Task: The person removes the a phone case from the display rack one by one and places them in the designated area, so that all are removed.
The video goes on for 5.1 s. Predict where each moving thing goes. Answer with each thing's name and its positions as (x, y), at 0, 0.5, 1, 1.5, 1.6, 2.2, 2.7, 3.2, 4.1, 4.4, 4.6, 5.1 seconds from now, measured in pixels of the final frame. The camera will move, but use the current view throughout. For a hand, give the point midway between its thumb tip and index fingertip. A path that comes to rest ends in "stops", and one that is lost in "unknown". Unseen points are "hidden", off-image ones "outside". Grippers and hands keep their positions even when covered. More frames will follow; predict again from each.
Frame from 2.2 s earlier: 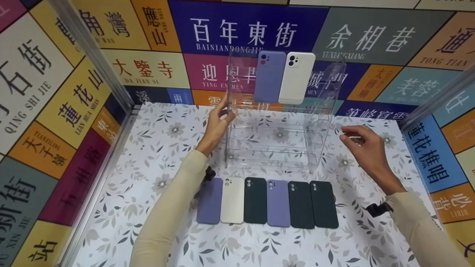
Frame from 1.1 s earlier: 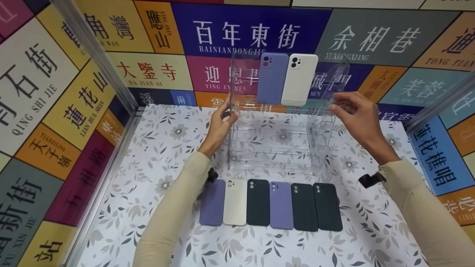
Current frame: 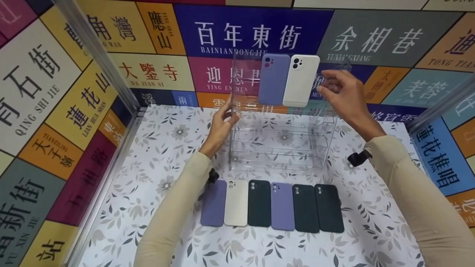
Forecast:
white phone case: (301, 80) (301, 80) (301, 80) (301, 80) (301, 80) (304, 82) (316, 79) (316, 93) (316, 111) (316, 117) (317, 121) (321, 130)
right hand: (324, 78) (324, 73) (321, 67) (320, 63) (320, 63) (325, 67) (339, 63) (341, 77) (337, 95) (336, 101) (337, 105) (342, 115)

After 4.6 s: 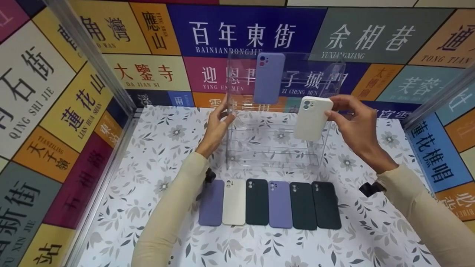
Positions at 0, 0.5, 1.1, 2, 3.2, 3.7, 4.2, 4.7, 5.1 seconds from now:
white phone case: (312, 119) (317, 128) (323, 141) (328, 159) (345, 182) (349, 191) (354, 200) (353, 203) (351, 205)
right hand: (332, 103) (337, 112) (342, 126) (347, 142) (363, 162) (364, 168) (365, 176) (361, 180) (359, 183)

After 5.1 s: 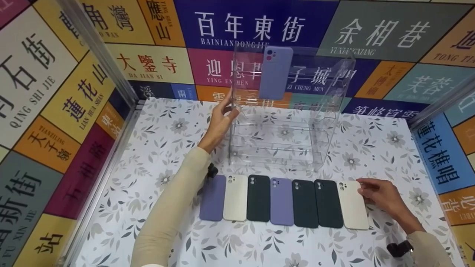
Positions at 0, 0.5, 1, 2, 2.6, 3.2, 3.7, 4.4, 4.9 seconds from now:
right hand: (362, 182) (361, 183) (363, 181) (368, 148) (368, 126) (362, 113) (350, 102) (340, 90) (333, 82)

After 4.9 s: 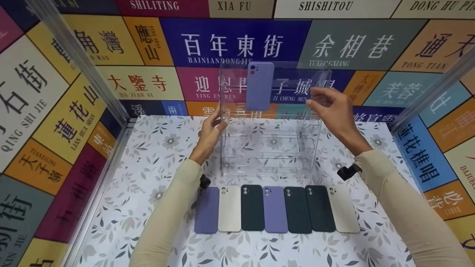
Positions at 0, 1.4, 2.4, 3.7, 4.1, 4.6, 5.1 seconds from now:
purple phone case: (260, 86) (260, 86) (259, 86) (269, 82) (283, 86) (298, 97) (309, 109)
right hand: (312, 92) (284, 75) (277, 70) (286, 65) (302, 68) (317, 80) (329, 91)

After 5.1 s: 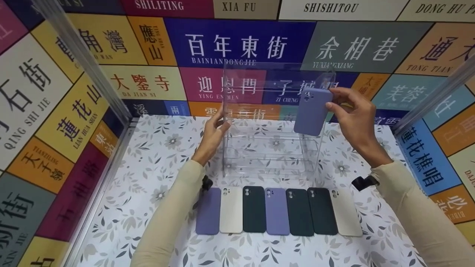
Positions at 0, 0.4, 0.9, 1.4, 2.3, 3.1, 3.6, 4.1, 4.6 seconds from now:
purple phone case: (312, 111) (318, 123) (319, 138) (327, 148) (349, 165) (362, 188) (365, 199) (368, 208) (369, 210)
right hand: (333, 94) (338, 106) (337, 121) (345, 129) (366, 146) (376, 167) (376, 176) (377, 184) (378, 187)

